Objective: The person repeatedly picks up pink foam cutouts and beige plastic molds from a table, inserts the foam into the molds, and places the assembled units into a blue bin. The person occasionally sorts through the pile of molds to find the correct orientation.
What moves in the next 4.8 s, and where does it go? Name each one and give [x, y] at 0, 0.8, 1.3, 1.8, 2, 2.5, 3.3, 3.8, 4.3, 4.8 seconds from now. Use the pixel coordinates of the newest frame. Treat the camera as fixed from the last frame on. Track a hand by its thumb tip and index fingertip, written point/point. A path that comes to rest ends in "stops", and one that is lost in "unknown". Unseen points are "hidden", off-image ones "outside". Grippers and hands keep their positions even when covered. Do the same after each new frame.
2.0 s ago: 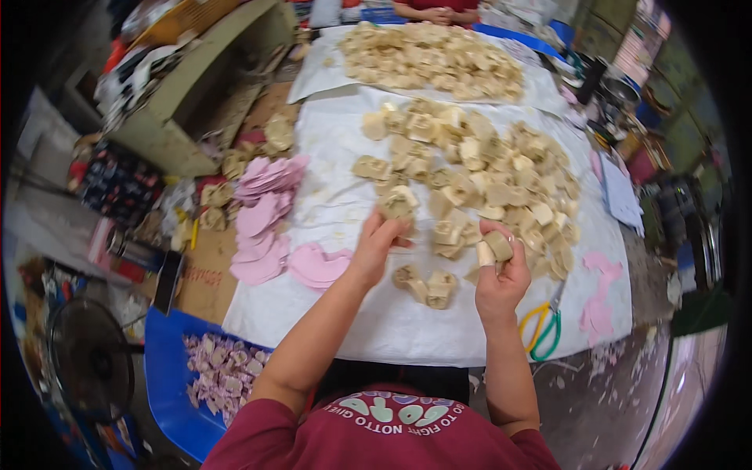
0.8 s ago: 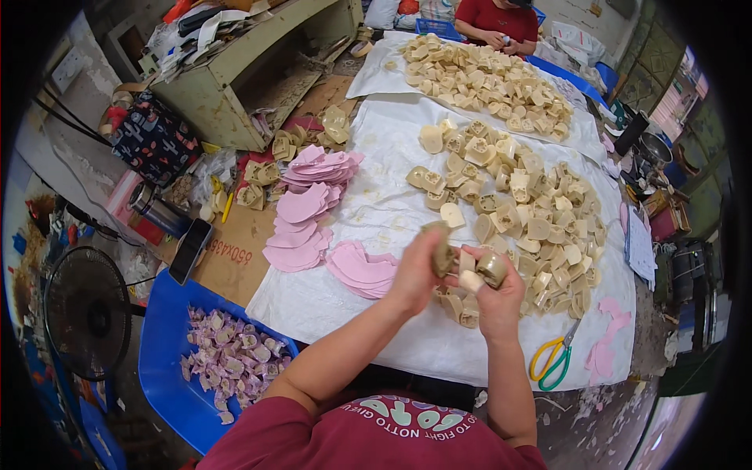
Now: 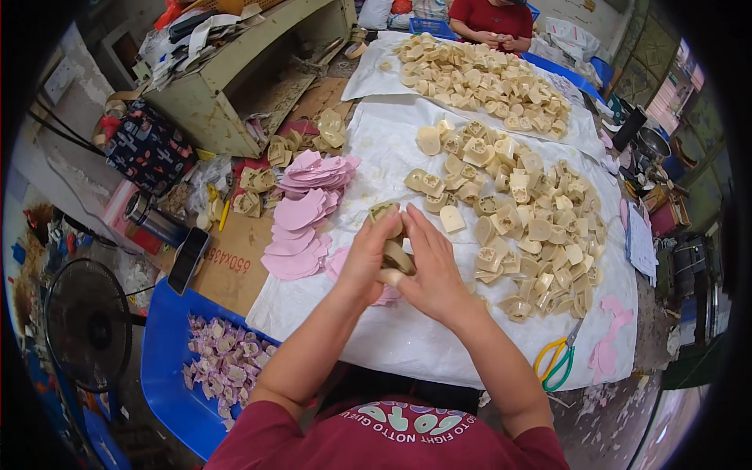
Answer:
dark beige plastic mold: [384, 217] [269, 164] hidden hidden hidden hidden hidden hidden hidden hidden
dark beige plastic mold: [424, 183] [434, 169] [449, 195] hidden hidden hidden hidden hidden hidden hidden
dark beige plastic mold: hidden hidden hidden [443, 199] [443, 199] [443, 199] [461, 181] [470, 200] [446, 224] [276, 121]
left hand: [391, 210]/[401, 208] [270, 162]/[251, 140] [451, 211]/[465, 178] [255, 131]/[258, 122] [243, 148]/[240, 140] [429, 192]/[428, 177] [462, 185]/[461, 176] [488, 198]/[478, 200] [457, 187]/[468, 207] [291, 125]/[275, 112]
right hand: [391, 273]/[406, 214] [424, 169]/[424, 155] [468, 166]/[440, 177] [499, 224]/[498, 211] [494, 220]/[495, 200] [479, 190]/[474, 180] [495, 281]/[497, 254] [539, 190]/[546, 177] [514, 228]/[521, 184] [545, 206]/[553, 173]

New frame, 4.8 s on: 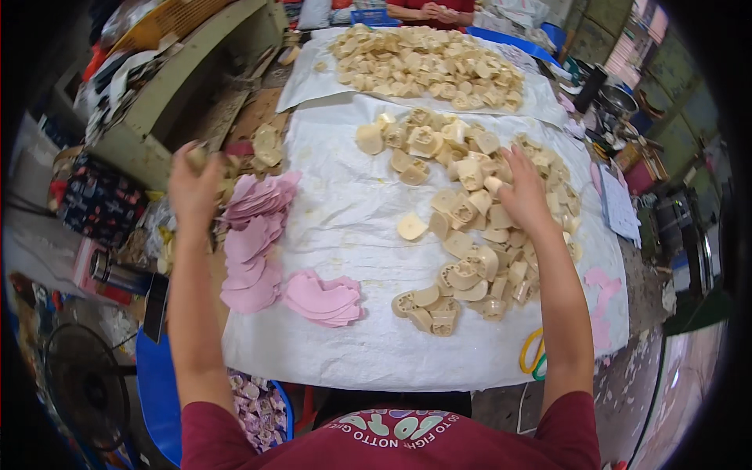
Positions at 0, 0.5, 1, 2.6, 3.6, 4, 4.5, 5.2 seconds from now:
dark beige plastic mold: hidden hidden hidden [428, 194] [176, 211] hidden hidden hidden
left hand: [215, 156]/[197, 146] [197, 169]/[163, 163] [474, 191]/[476, 163] [418, 193]/[426, 181] [172, 217]/[162, 205] [217, 161]/[208, 135] [429, 161]/[417, 142] [354, 219]/[356, 185]
right hand: [502, 185]/[505, 149] [474, 232]/[476, 197] [527, 201]/[521, 176] [506, 199]/[499, 175] [459, 160]/[454, 142] [438, 158]/[434, 145] [470, 165]/[463, 147] [474, 209]/[467, 191]

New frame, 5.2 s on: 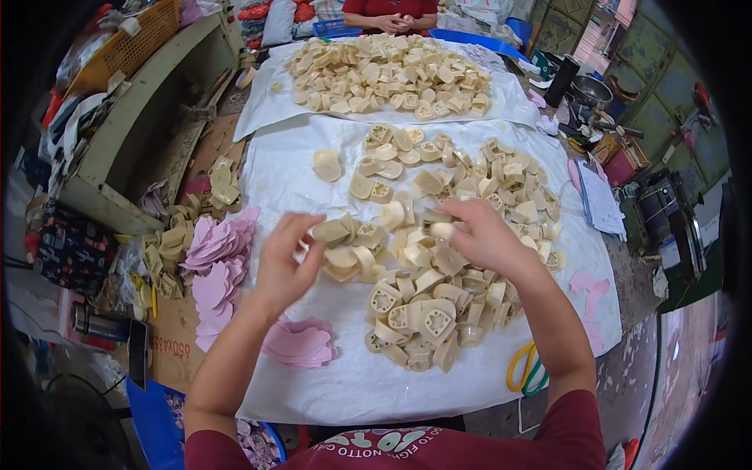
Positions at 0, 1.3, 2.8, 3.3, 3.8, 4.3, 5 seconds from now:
dark beige plastic mold: [333, 230] [432, 275] hidden hidden hidden hidden hidden
dark beige plastic mold: hidden hidden hidden hidden hidden [408, 279] [458, 242]
left hand: [320, 254]/[321, 217] [397, 287]/[420, 267] [393, 250]/[403, 254] [399, 235]/[392, 251] [387, 230]/[397, 242] [378, 225]/[383, 227] [353, 204]/[363, 187]
right hand: [449, 232]/[441, 213] [444, 287]/[435, 269] [414, 309]/[406, 289] [417, 308]/[410, 287] [417, 299]/[421, 289] [410, 298]/[414, 282] [467, 255]/[458, 236]

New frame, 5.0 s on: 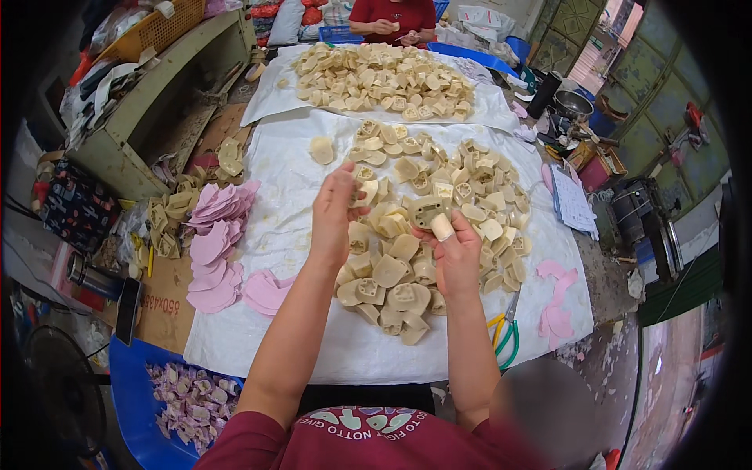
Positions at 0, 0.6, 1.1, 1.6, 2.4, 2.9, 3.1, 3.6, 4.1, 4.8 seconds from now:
dark beige plastic mold: [428, 211] [140, 237] [139, 243] hidden hidden hidden hidden hidden hidden hidden
left hand: [344, 173]/[353, 165] [151, 229]/[132, 221] [146, 239]/[130, 242] [282, 312]/[270, 275] [291, 320]/[274, 292] [299, 320]/[283, 291] [312, 329]/[291, 297] [313, 334]/[285, 303] [290, 344]/[259, 315] [297, 329]/[285, 302]
right hand: [434, 221]/[428, 207] [329, 338]/[314, 307] [402, 370]/[403, 353] [392, 342]/[402, 305] [482, 346]/[499, 324] [486, 360]/[510, 332] [489, 357]/[513, 329] [497, 337]/[515, 316] [343, 341]/[344, 326] [313, 321]/[318, 318]

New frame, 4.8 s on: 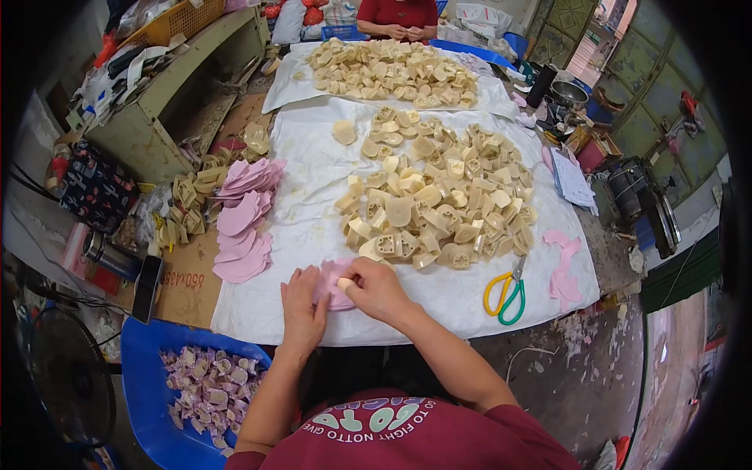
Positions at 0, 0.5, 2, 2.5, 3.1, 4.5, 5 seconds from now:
pink foam cutout: [334, 280] [356, 275] [386, 208] [371, 186] [362, 230] [368, 287] [366, 290]
beige plastic heel mold: hidden hidden [432, 262] [408, 255] [372, 281] [390, 314] [394, 315]
left hand: [325, 296]/[313, 269] [357, 290]/[352, 268] [374, 206]/[383, 194] [358, 184]/[377, 185] [342, 232]/[367, 228] [355, 291]/[376, 266] [360, 295]/[384, 269]
right hand: [343, 283]/[348, 281] [370, 288]/[374, 283] [434, 271]/[439, 246] [413, 257]/[415, 231] [373, 290]/[381, 261] [404, 318]/[402, 298] [404, 319]/[408, 301]

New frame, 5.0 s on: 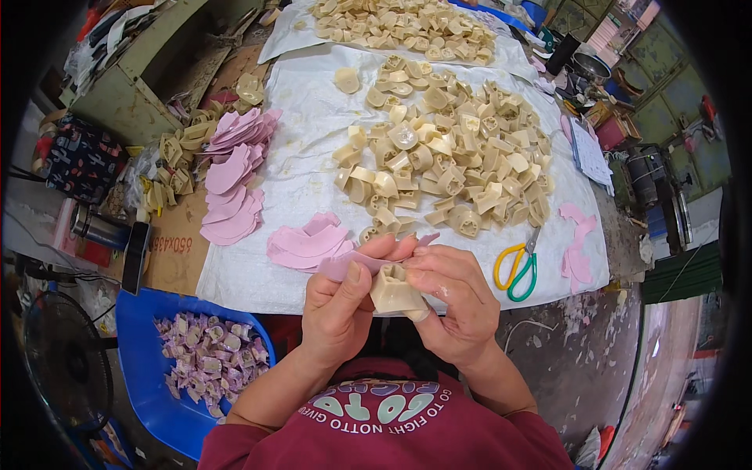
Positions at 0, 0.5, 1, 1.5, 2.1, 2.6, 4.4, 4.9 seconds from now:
pink foam cutout: [364, 260] [371, 255] [380, 268] [381, 267] [383, 267] [389, 279] [391, 276] [388, 248]
beige plastic heel mold: [396, 290] [393, 271] [402, 271] [393, 282] [408, 265] [410, 267] [401, 269] [401, 241]
left hand: [357, 266]/[387, 233] [361, 256]/[378, 249] [370, 279]/[384, 263] [385, 282]/[404, 233] [378, 266]/[391, 256] [387, 272]/[388, 264] [398, 272]/[394, 266] [367, 246]/[392, 222]
right hand: [408, 294]/[414, 276] [412, 282]/[409, 261] [420, 279]/[416, 264] [403, 289]/[404, 274] [403, 278]/[404, 260] [406, 280]/[409, 262] [418, 271]/[420, 267] [411, 266]/[413, 251]

